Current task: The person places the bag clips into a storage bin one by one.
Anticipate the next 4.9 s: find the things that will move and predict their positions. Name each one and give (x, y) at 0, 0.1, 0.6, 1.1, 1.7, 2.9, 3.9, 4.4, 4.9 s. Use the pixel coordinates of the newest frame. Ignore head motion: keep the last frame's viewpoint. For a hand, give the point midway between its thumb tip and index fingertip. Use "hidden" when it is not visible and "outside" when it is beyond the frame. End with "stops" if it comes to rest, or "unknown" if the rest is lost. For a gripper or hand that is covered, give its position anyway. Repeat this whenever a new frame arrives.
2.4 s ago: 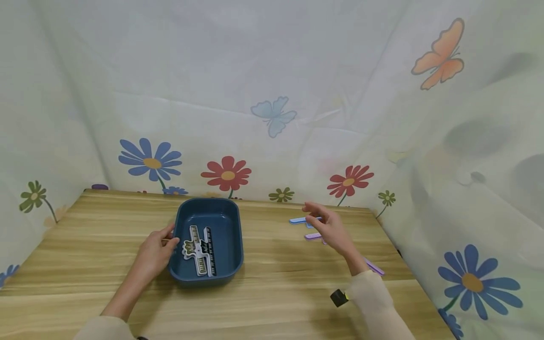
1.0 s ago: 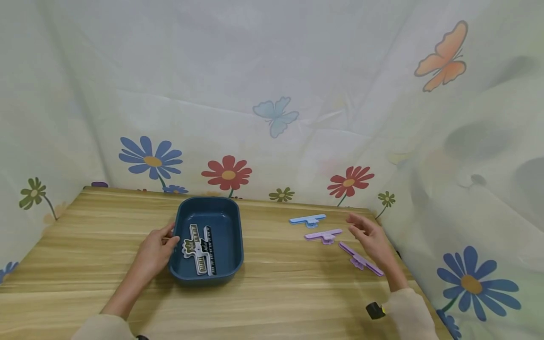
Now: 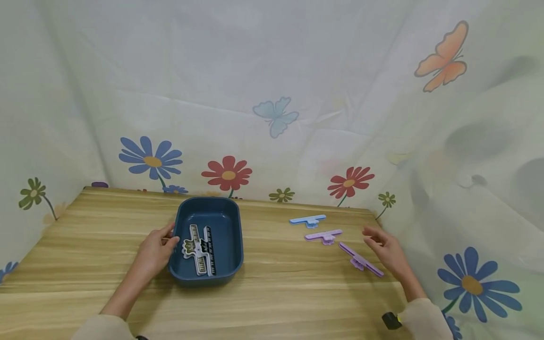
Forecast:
purple bag clip: (360, 260) (360, 260) (360, 260) (360, 260) (358, 259) (355, 258) (354, 261) (353, 257) (355, 247)
right hand: (356, 230) (357, 232) (356, 235) (353, 245) (349, 254) (347, 258) (342, 252) (346, 243) (348, 234)

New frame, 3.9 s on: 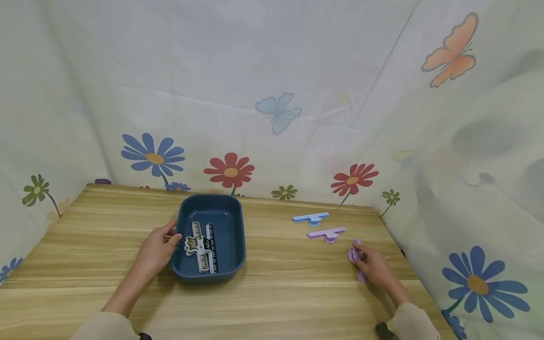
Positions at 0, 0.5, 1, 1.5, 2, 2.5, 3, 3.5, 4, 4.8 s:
purple bag clip: (357, 260) (356, 255) (359, 245) (355, 241) (345, 236) (333, 234) (322, 231) (310, 230) (295, 227) (257, 228)
right hand: (345, 250) (349, 242) (351, 232) (347, 228) (336, 225) (325, 222) (313, 221) (302, 219) (287, 215) (249, 217)

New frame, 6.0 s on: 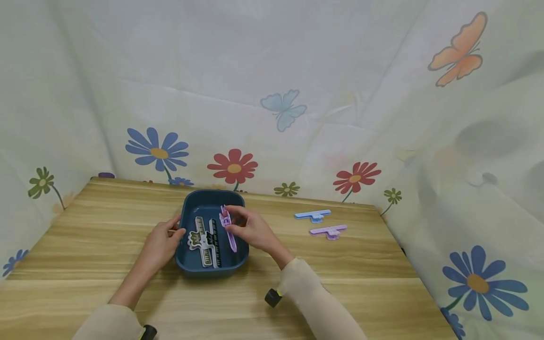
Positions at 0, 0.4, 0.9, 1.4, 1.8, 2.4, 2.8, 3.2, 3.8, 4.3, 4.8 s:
purple bag clip: (229, 228) (224, 233) (221, 242) stops
right hand: (221, 217) (220, 220) (221, 221) (231, 217) (246, 213) (265, 212) (286, 211) (305, 212) (323, 213) (334, 213) (335, 214)

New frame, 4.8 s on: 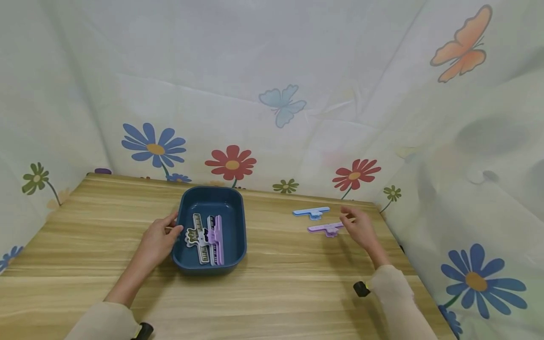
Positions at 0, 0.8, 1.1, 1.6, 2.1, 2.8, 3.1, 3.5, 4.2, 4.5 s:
right hand: (334, 212) (320, 223) (320, 226) (324, 229) (331, 234) (331, 232) (329, 225) (323, 222) (320, 223) (319, 219)

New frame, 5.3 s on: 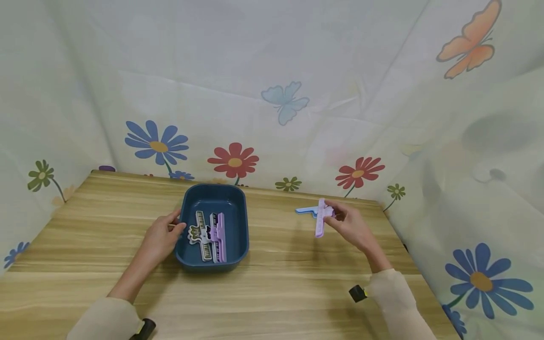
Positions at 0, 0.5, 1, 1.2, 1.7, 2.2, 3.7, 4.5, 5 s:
light purple bag clip: (321, 217) (317, 215) (305, 215) (300, 215) (288, 214) (274, 214) (237, 228) (230, 233) (230, 233)
right hand: (318, 209) (312, 206) (300, 205) (295, 204) (283, 202) (269, 202) (230, 216) (229, 220) (237, 217)

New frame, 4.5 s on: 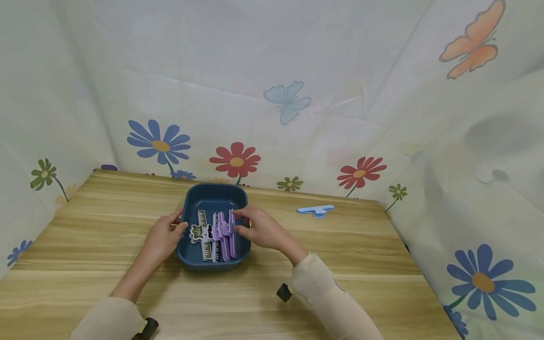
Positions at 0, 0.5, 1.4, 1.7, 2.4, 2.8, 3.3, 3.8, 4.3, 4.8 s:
right hand: (231, 220) (238, 216) (265, 211) (274, 211) (304, 210) (317, 207) (322, 208) (319, 207) (315, 213) (312, 215)

